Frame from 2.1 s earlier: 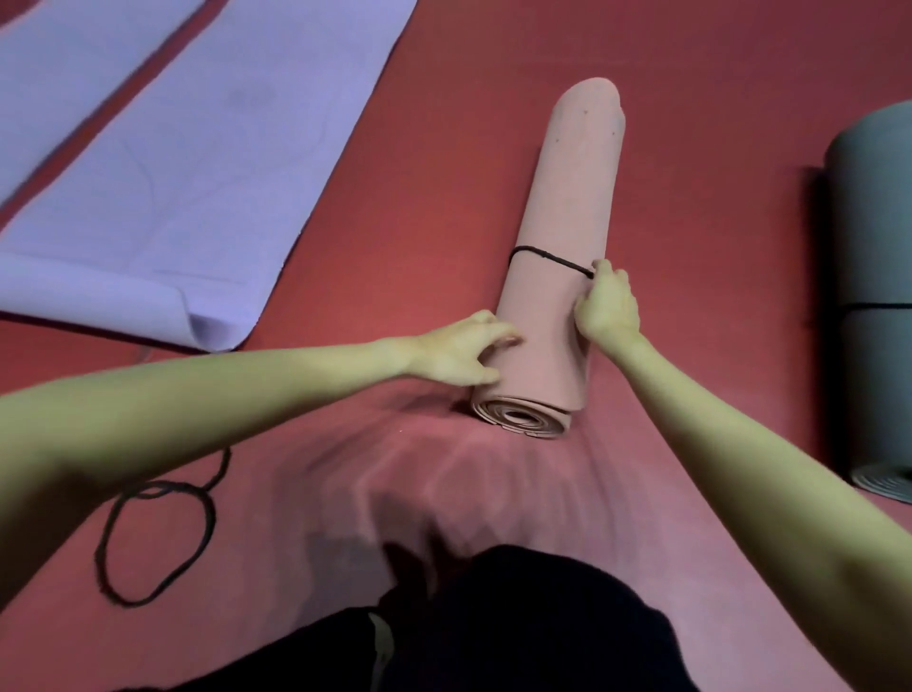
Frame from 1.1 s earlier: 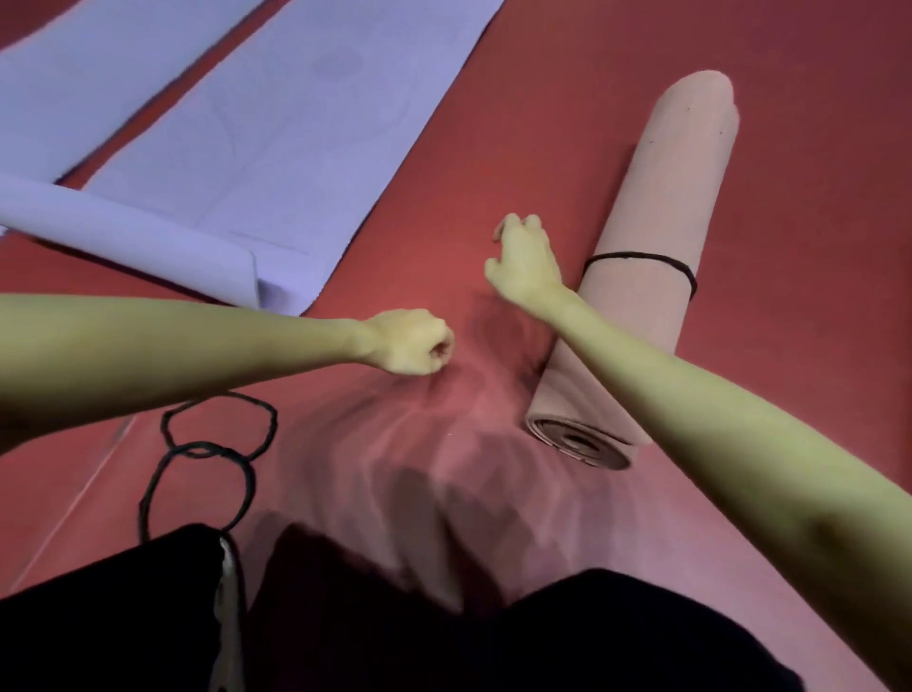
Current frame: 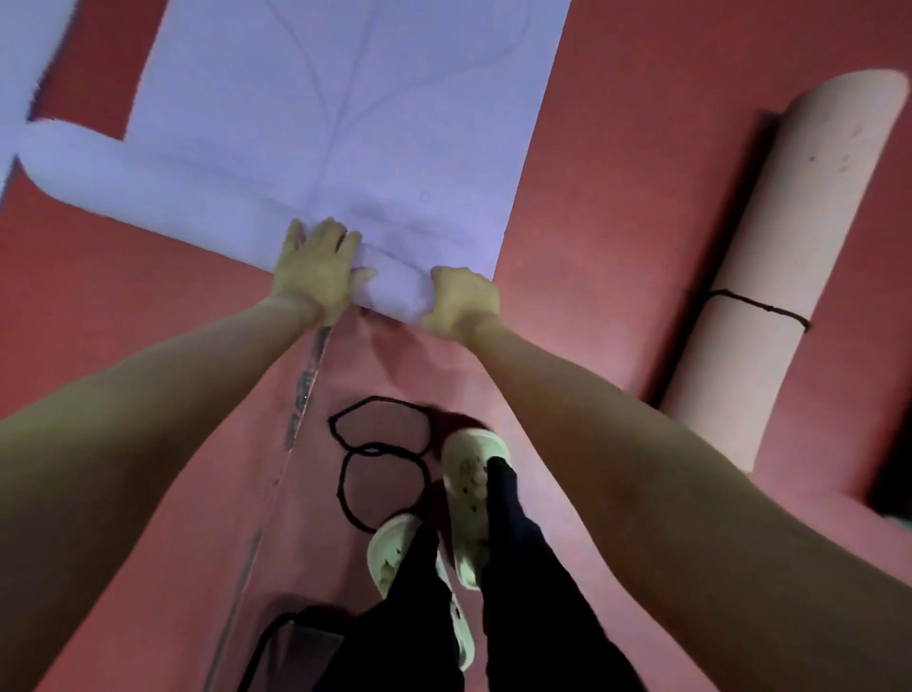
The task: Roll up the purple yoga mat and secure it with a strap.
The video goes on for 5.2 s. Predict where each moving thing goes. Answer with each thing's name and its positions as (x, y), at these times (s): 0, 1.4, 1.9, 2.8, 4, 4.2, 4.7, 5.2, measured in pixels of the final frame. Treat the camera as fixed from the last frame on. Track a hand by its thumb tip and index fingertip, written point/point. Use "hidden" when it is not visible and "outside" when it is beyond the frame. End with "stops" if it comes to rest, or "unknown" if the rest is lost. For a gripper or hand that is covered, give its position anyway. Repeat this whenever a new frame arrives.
purple yoga mat: (335, 164) (287, 293) (291, 313) (289, 309) (295, 306) (296, 307) (294, 301) (298, 286)
left hand: (363, 266)/(350, 234) (275, 308)/(274, 286) (275, 342)/(277, 331) (288, 333)/(274, 314) (281, 317)/(287, 299) (283, 313)/(279, 300) (287, 312)/(274, 299) (285, 292)/(266, 284)
right hand: (420, 310)/(434, 281) (385, 350)/(403, 331) (390, 374)/(396, 360) (395, 363)/(404, 366) (388, 351)/(411, 345) (395, 341)/(413, 337) (403, 319)/(417, 328) (385, 312)/(411, 305)

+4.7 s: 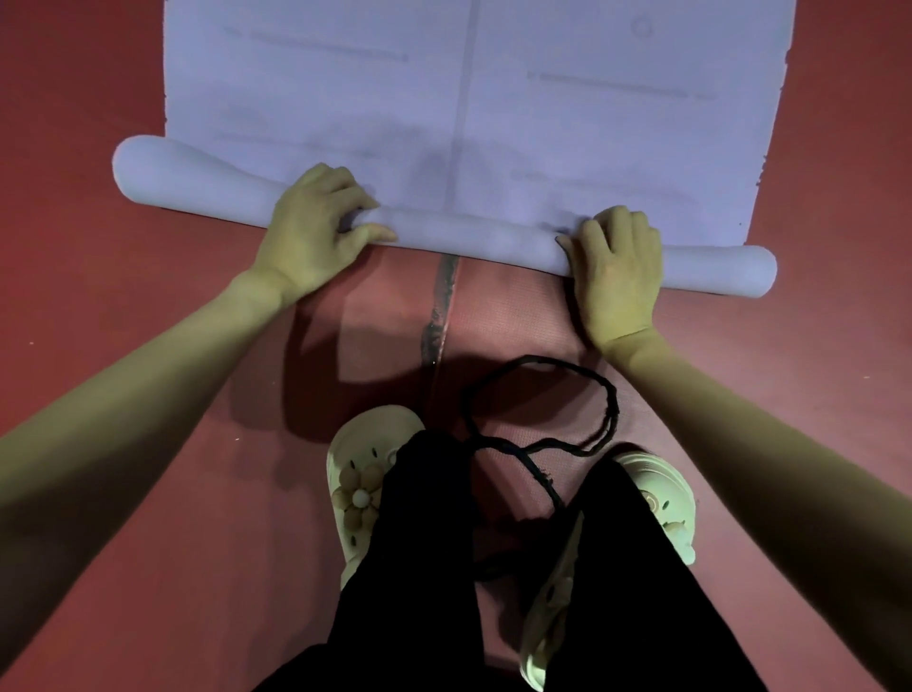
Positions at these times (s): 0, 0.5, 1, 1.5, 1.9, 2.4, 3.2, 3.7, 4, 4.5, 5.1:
purple yoga mat: (462, 150) (467, 122) (474, 99) (477, 68) (486, 50) (491, 28) (506, 21) (505, 166) (511, 172) (514, 158) (516, 120)
left hand: (397, 228)/(371, 216) (392, 195)/(358, 190) (404, 158)/(368, 141) (408, 163)/(357, 142) (404, 140)/(367, 126) (396, 125)/(370, 84) (447, 92)/(407, 80) (433, 281)/(413, 267) (453, 300)/(433, 257) (456, 251)/(432, 225) (438, 181)/(421, 204)
right hand: (578, 221)/(596, 236) (550, 211)/(578, 202) (571, 163)/(586, 164) (536, 142)/(560, 151) (534, 120)/(556, 137) (514, 129)/(549, 114) (544, 144)/(581, 109) (526, 312)/(540, 277) (529, 303)/(542, 266) (526, 254)/(571, 250) (544, 231)/(579, 212)

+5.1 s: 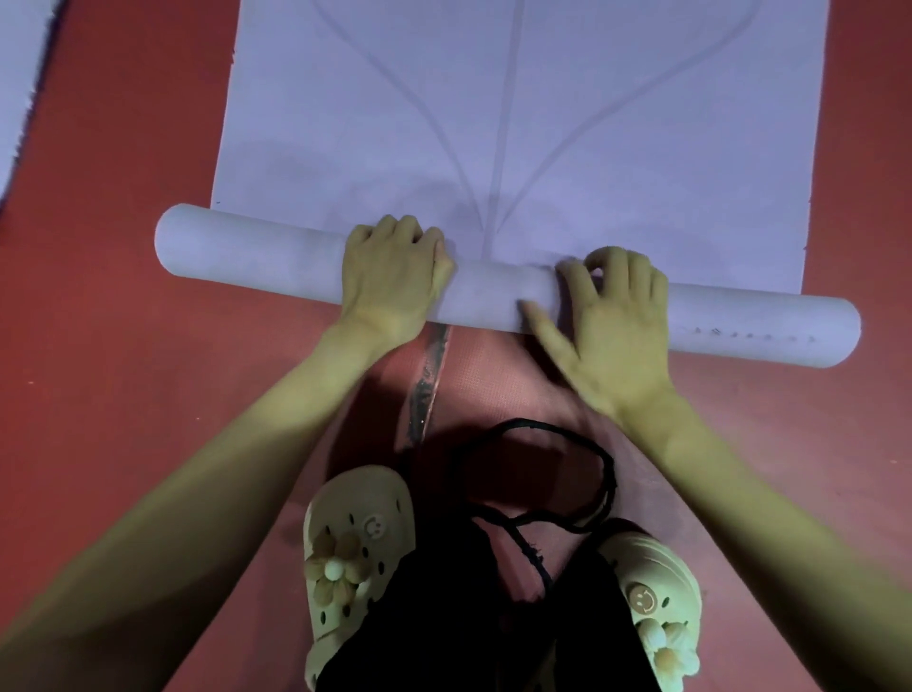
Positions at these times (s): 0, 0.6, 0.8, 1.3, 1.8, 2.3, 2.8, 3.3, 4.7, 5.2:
purple yoga mat: (510, 188) (516, 152) (521, 137) (535, 119) (528, 111) (535, 85) (528, 173) (528, 206) (545, 106) (548, 73)
left hand: (433, 243)/(417, 263) (444, 252)/(428, 216) (452, 220)/(435, 199) (465, 212)/(446, 172) (469, 209)/(461, 138) (482, 170)/(473, 98) (482, 300)/(468, 233) (484, 336)/(456, 270) (482, 189)/(469, 129) (490, 130)/(459, 56)
right hand: (536, 296)/(574, 276) (534, 250)/(573, 228) (544, 268)/(576, 216) (556, 219)/(583, 180) (567, 197)/(592, 144) (571, 211)/(615, 123) (573, 335)/(597, 261) (571, 358)/(573, 278) (616, 180)/(639, 188) (575, 212)/(625, 141)

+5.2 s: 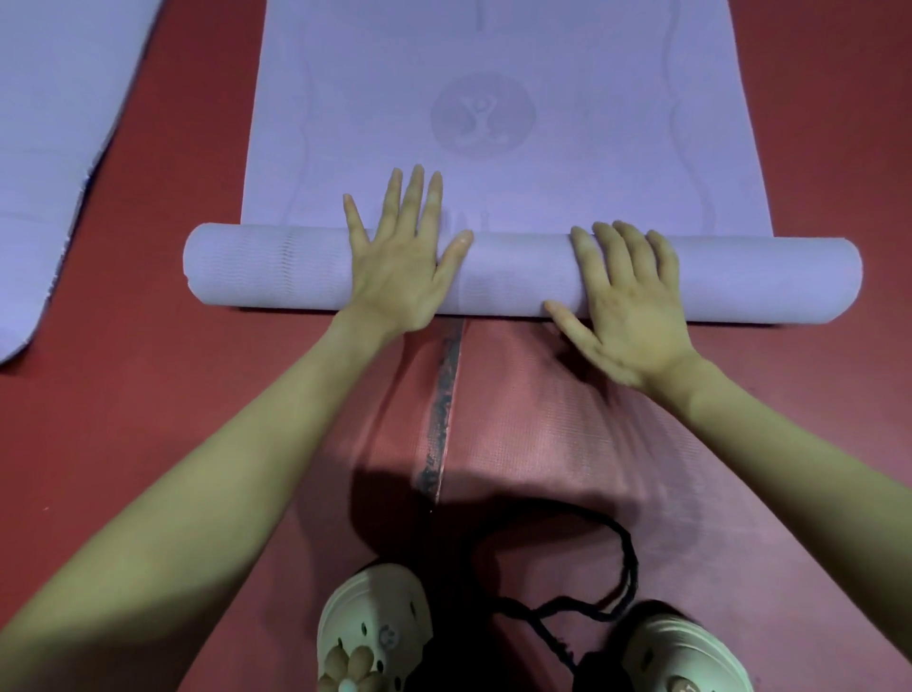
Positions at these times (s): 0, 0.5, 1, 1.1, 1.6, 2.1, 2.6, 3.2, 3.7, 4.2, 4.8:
purple yoga mat: (510, 185) (503, 175) (496, 272) (497, 278) (499, 266) (494, 242) (491, 206) (489, 178) (494, 192) (492, 279) (488, 255)
left hand: (465, 236)/(433, 179) (469, 284)/(411, 219) (458, 424)/(400, 347) (458, 438)/(404, 357) (441, 310)/(418, 263) (428, 324)/(423, 275) (446, 278)/(434, 224) (466, 283)/(448, 189) (458, 321)/(446, 219) (475, 413)/(450, 341) (452, 334)/(435, 291)
right hand: (552, 296)/(588, 230) (540, 295)/(586, 217) (541, 439)/(577, 352) (539, 452)/(571, 364) (547, 380)/(570, 319) (555, 292)/(570, 247) (551, 260)/(557, 226) (536, 300)/(557, 196) (564, 328)/(559, 240) (569, 459)/(548, 351) (566, 309)/(563, 274)

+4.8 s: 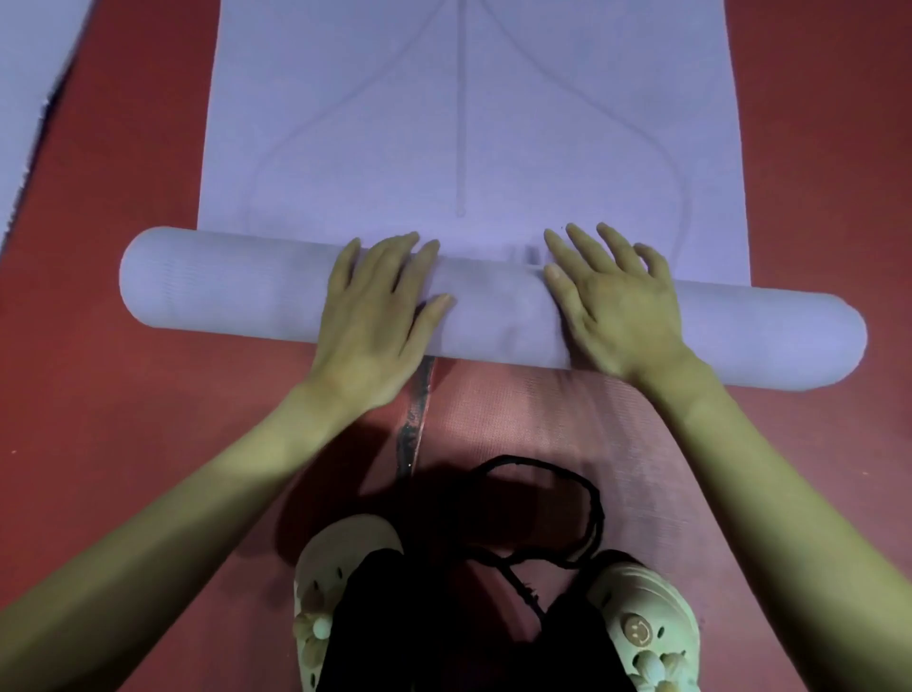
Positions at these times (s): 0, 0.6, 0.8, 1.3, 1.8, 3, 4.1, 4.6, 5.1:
purple yoga mat: (479, 211) (492, 171) (495, 167) (498, 142) (490, 121) (487, 206) (484, 140) (491, 106) (491, 147)
left hand: (438, 290)/(423, 246) (430, 209)/(406, 161) (410, 238)/(381, 176) (426, 159)/(396, 105) (422, 251)/(410, 131) (436, 241)/(419, 213) (445, 210)/(438, 151) (434, 251)/(448, 99) (429, 288)/(451, 160)
right hand: (553, 270)/(553, 237) (554, 230)/(563, 196) (552, 206)/(558, 180) (506, 224)/(546, 147) (543, 253)/(542, 151) (557, 307)/(565, 251) (556, 190)/(581, 151) (543, 251)/(575, 113) (556, 301)/(577, 181)

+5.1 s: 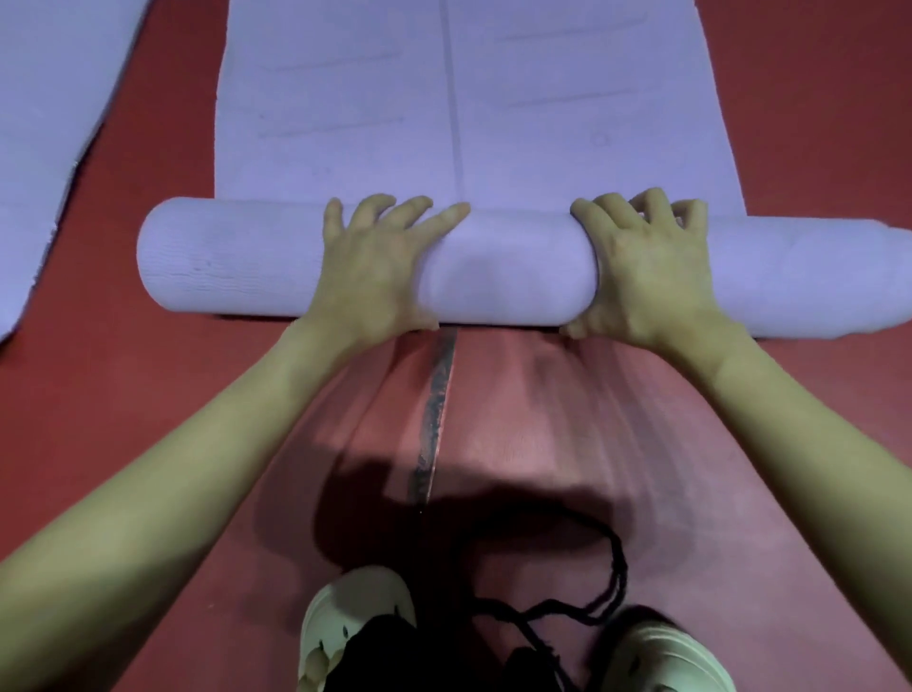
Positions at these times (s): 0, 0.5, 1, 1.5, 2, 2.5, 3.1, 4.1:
purple yoga mat: (496, 193) (489, 287) (480, 263) (472, 235) (472, 197) (472, 165) (469, 210) (460, 237)
left hand: (437, 330)/(457, 206) (475, 428)/(462, 321) (461, 303)/(445, 269) (448, 262)/(441, 216) (437, 261)/(433, 204) (465, 262)/(434, 157) (434, 342)/(418, 213) (434, 244)/(421, 245)
right hand: (566, 341)/(583, 221) (575, 475)/(573, 341) (562, 340)/(580, 302) (568, 282)/(576, 246) (566, 238)/(578, 197) (534, 304)/(587, 168) (559, 347)/(579, 223) (589, 306)/(579, 247)

